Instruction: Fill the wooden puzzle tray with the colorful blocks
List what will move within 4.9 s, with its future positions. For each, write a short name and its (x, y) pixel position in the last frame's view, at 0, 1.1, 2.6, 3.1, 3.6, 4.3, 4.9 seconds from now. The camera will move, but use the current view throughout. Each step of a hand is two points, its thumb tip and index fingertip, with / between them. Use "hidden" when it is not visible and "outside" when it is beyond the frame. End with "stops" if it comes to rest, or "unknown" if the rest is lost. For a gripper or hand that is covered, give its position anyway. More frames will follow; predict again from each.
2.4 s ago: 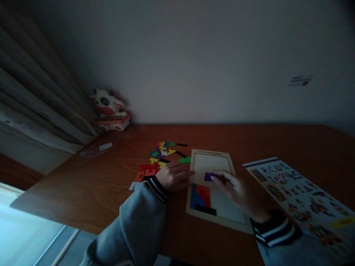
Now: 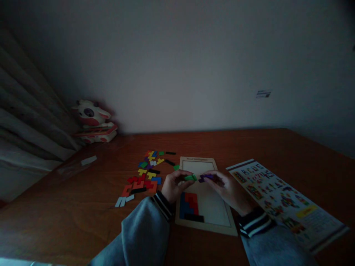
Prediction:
purple block: (206, 178) (166, 196) hidden hidden (166, 194) stops
green block: (190, 178) (152, 175) stops
orange U-shaped block: hidden hidden hidden (156, 191) (206, 193) (214, 202) (209, 217)
left hand: (194, 182)/(192, 176) (155, 177)/(154, 171) (142, 190)/(144, 186) (147, 190)/(149, 186) (144, 190)/(146, 185) stops
right hand: (206, 179)/(204, 175) (164, 193)/(161, 193) (150, 201)/(150, 189) (154, 198)/(149, 187) (207, 188)/(207, 184) (219, 205)/(217, 202) (214, 214)/(213, 214)

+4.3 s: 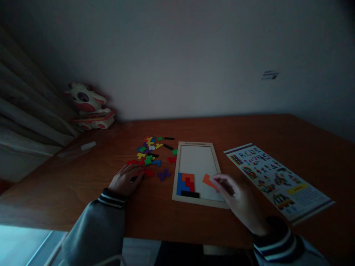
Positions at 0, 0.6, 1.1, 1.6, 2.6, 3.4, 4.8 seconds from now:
orange U-shaped block: (209, 181) (203, 194) stops
left hand: (142, 174)/(145, 169) (142, 173)/(145, 169) (142, 174)/(145, 170) (142, 173)/(144, 170) (142, 173)/(141, 168) (151, 167)/(152, 160) (175, 165)/(179, 160)
right hand: (214, 183)/(212, 181) (209, 191)/(208, 191) (209, 195)/(203, 191) (208, 196)/(204, 193) (209, 193)/(205, 186) (203, 162)/(200, 157) (180, 168)/(184, 164)

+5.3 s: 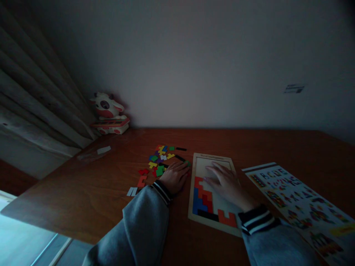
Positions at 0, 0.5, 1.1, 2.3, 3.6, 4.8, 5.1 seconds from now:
red-orange block: hidden hidden hidden hidden (161, 161) (199, 172) (196, 170)
left hand: (187, 175)/(191, 168) (181, 175)/(181, 173) (151, 197)/(141, 173) (170, 165)/(167, 152) (166, 163)/(164, 159) (197, 175)/(196, 168) (194, 173)/(195, 166)
right hand: (206, 178)/(206, 169) (205, 180)/(203, 171) (205, 181)/(203, 172) (205, 181)/(203, 172) (215, 165)/(213, 164) (204, 173)/(202, 165) (201, 179)/(197, 173)

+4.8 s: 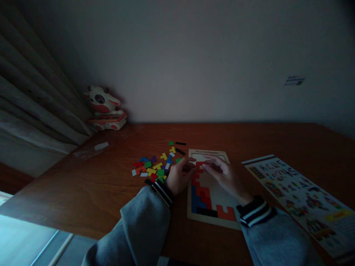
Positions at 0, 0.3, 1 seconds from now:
left hand: (197, 169)/(196, 162) (194, 166)/(195, 160) (191, 175)/(198, 171)
right hand: (205, 166)/(202, 159) (201, 172)/(197, 166) (201, 175)/(196, 171)

